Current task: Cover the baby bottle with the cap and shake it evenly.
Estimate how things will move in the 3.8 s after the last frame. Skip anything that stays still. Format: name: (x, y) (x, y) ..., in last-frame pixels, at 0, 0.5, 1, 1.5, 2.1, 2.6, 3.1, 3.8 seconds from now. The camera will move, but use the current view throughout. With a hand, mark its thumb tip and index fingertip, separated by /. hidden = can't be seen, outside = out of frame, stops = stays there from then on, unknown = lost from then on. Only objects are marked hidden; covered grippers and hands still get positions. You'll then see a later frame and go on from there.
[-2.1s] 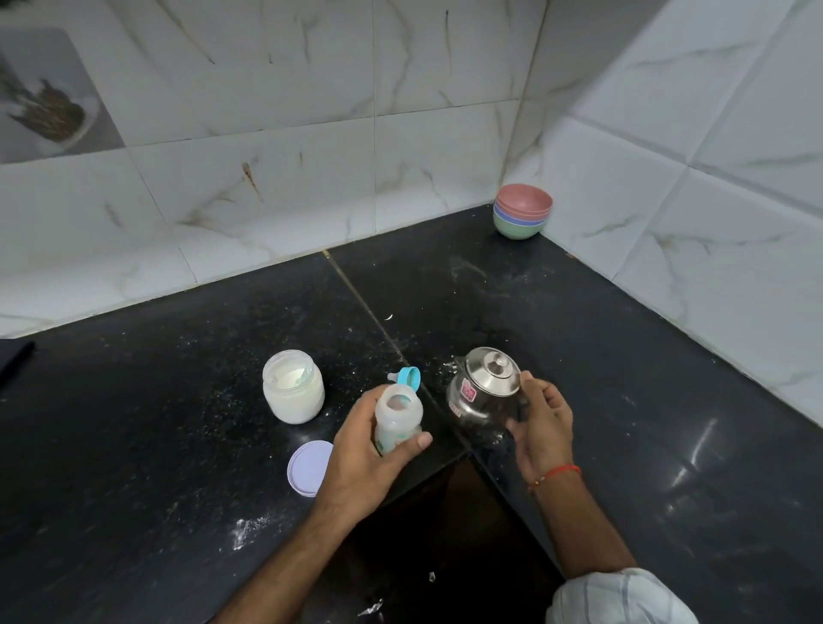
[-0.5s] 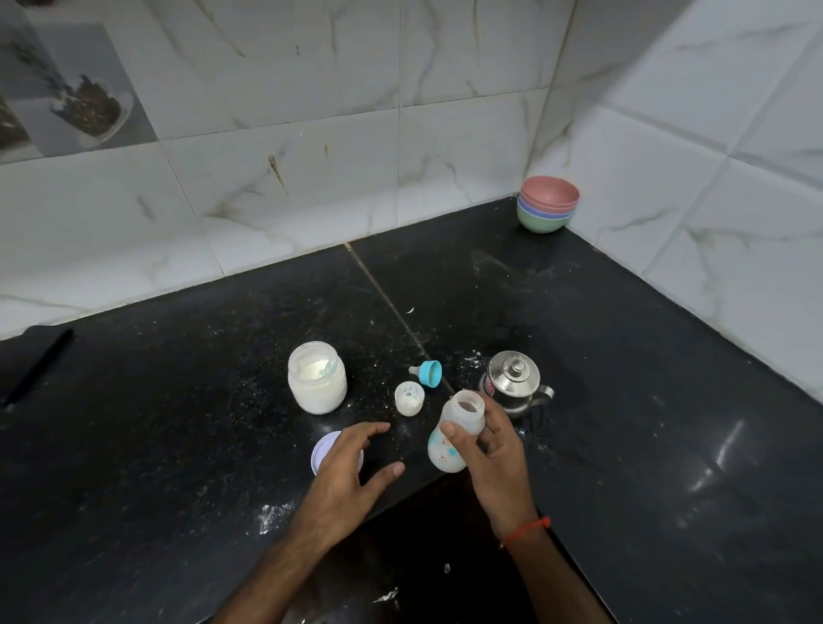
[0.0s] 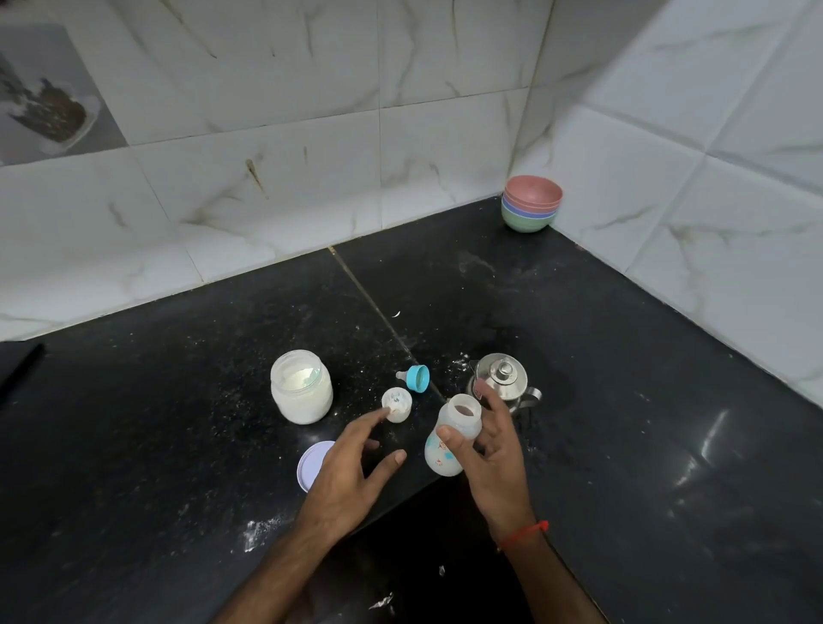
patterned baby bottle: (453, 435) (454, 422) (456, 408) (466, 405) (459, 423) (435, 447) (430, 444) (426, 416)
blue bottle cap with nipple: (415, 378) (415, 378) (415, 378) (420, 386) (407, 350) (417, 391) (425, 399) (449, 367)
left hand: (402, 456)/(385, 402) (409, 414)/(388, 353) (421, 385)/(411, 344) (419, 381)/(431, 356) (404, 336)/(412, 330) (411, 377)/(414, 376) (436, 421)/(421, 358) (447, 440)/(424, 364)
right hand: (436, 430)/(474, 381) (437, 417)/(467, 373) (440, 403)/(466, 365) (448, 406)/(472, 365) (440, 418)/(466, 381) (412, 447)/(442, 392) (410, 433)/(441, 363) (440, 389)/(455, 338)

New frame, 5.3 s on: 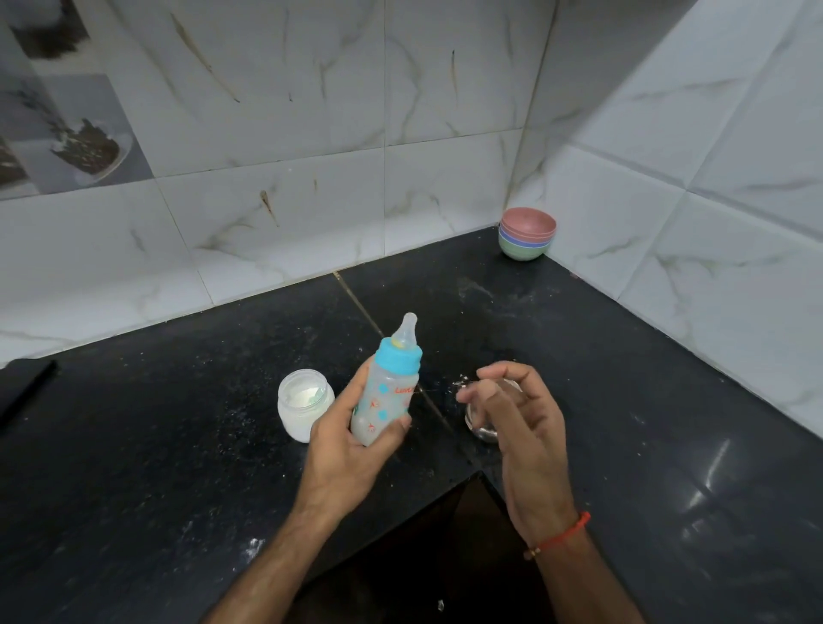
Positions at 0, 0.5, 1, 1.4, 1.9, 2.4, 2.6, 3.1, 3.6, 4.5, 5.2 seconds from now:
patterned baby bottle: (383, 401) (432, 444) (429, 429) (449, 428) (455, 433) (429, 398) (422, 402) (524, 367) (503, 371) (453, 425) (531, 361)
blue bottle cap with nipple: (400, 351) (462, 391) (461, 387) (477, 386) (477, 388) (452, 365) (444, 376) (504, 366) (560, 356) (495, 374) (588, 360)
left hand: (404, 420)/(378, 358) (461, 467)/(450, 405) (463, 453)/(460, 414) (470, 456)/(486, 404) (460, 462)/(485, 420) (465, 422)/(457, 355) (456, 435)/(425, 347) (422, 409)/(384, 305) (347, 392)/(365, 335) (390, 386)/(404, 354) (390, 387)/(404, 355)
right hand: (487, 384)/(479, 370) (417, 389)/(421, 341) (411, 385)/(402, 376) (429, 393)/(414, 380) (424, 389)/(413, 381) (423, 357)/(467, 296) (403, 405)/(454, 323) (558, 355)/(535, 349) (539, 350)/(556, 328) (457, 408)/(507, 328) (566, 344)/(598, 332)

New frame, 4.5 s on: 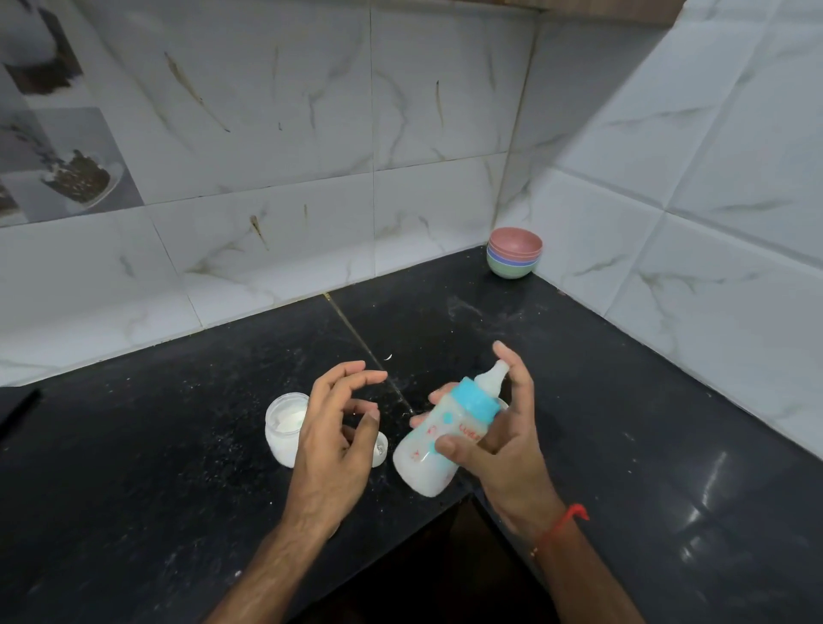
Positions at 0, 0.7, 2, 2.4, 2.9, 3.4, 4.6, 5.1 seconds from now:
patterned baby bottle: (437, 449) (515, 381) (494, 386) (504, 370) (465, 404) (479, 394) (430, 472) (417, 478)
blue bottle cap with nipple: (478, 396) (570, 379) (552, 373) (564, 369) (520, 374) (533, 367) (441, 430) (422, 439)
right hand: (440, 431)/(489, 349) (547, 365)/(579, 351) (498, 373)/(563, 339) (515, 362)/(574, 338) (470, 392)/(537, 328) (499, 374)/(546, 333) (417, 478)/(436, 388) (399, 476)/(412, 393)

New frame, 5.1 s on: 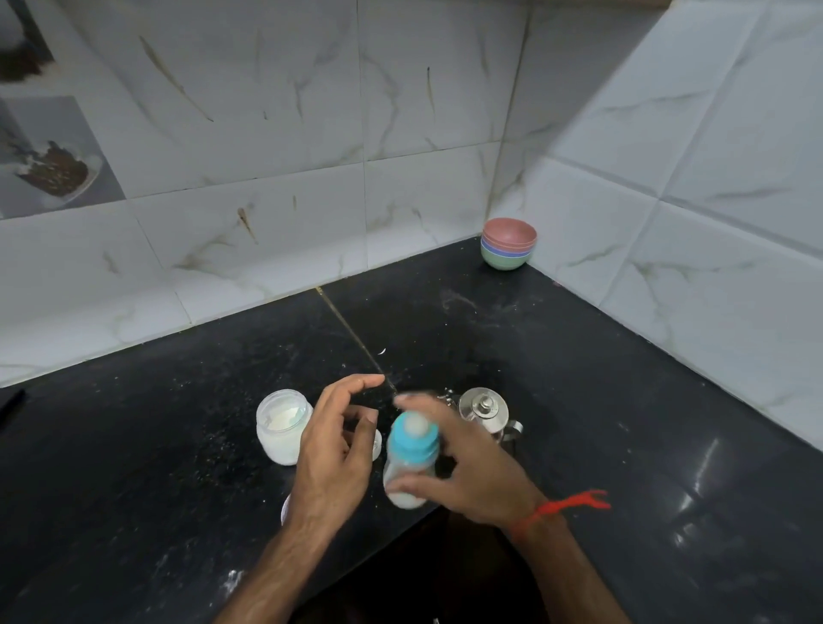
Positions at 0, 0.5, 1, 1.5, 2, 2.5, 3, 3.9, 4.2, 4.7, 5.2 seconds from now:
patterned baby bottle: (409, 476) (419, 451) (448, 418) (518, 370) (561, 351) (512, 364) (450, 445) (440, 446) (526, 360) (461, 394) (426, 461)
blue bottle cap with nipple: (414, 436) (451, 405) (504, 385) (562, 368) (573, 387) (565, 361) (472, 398) (455, 402) (569, 355) (514, 358) (427, 421)
right hand: (391, 475)/(404, 390) (417, 435)/(455, 359) (470, 392)/(517, 341) (552, 359)/(553, 341) (590, 358)/(569, 342) (553, 353)/(566, 335) (439, 431)/(464, 352) (429, 435)/(445, 359) (568, 351)/(562, 331) (481, 369)/(520, 317) (407, 467)/(408, 379)

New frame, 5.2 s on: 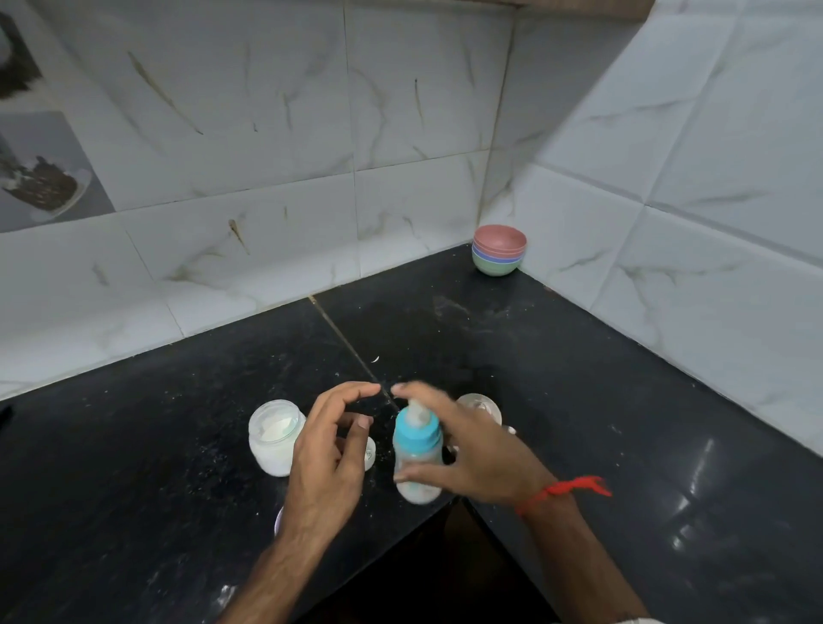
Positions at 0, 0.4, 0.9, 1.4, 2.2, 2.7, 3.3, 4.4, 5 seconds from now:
patterned baby bottle: (418, 468) (551, 371) (587, 368) (521, 366) (438, 430) (419, 415) (427, 398) (492, 375) (409, 364)
blue bottle cap with nipple: (418, 428) hidden hidden hidden (486, 395) (465, 370) (480, 360) (515, 395) (420, 335)
left hand: (363, 422)/(379, 389) (355, 423)/(370, 393) (352, 426)/(367, 394) (356, 425)/(372, 394) (357, 423)/(373, 392) (357, 424)/(368, 399) (365, 425)/(374, 400) (356, 421)/(369, 394) (320, 422)/(326, 399)
right hand: (399, 475)/(399, 387) (583, 378)/(561, 361) (618, 377)/(586, 352) (556, 361)/(528, 336) (456, 403)/(492, 363) (437, 392)/(471, 325) (447, 379)/(495, 312) (525, 374)/(506, 367) (393, 357)/(421, 318)

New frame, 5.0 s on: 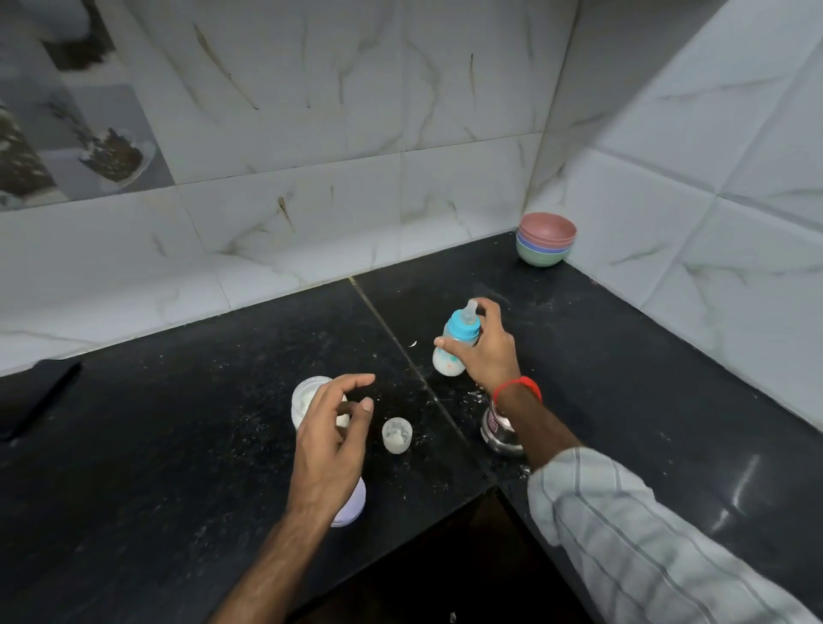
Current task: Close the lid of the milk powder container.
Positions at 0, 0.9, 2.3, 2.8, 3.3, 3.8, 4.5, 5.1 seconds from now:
patterned baby bottle: (453, 351) (437, 364) stops
blue bottle cap with nipple: (465, 323) (442, 344) stops
milk powder jar: (311, 403) (317, 408) (358, 441) (377, 456) (387, 461) (389, 456) (406, 451) (417, 449)
round lilac lid: (347, 503) (347, 503) (378, 415) (407, 434) (413, 438) (418, 432) (432, 429) (438, 429)
left hand: (366, 402)/(373, 379) (339, 431)/(290, 376) (392, 482)/(360, 395) (406, 511)/(386, 403) (420, 516)/(393, 397) (419, 512)/(393, 398) (434, 509)/(410, 391) (447, 503)/(414, 382)
right hand: (437, 343)/(468, 306) (326, 465)/(338, 445) (363, 454)/(365, 377) (415, 475)/(384, 400) (381, 458)/(419, 407) (420, 471)/(395, 394) (409, 400)/(439, 400) (422, 420)/(422, 378)

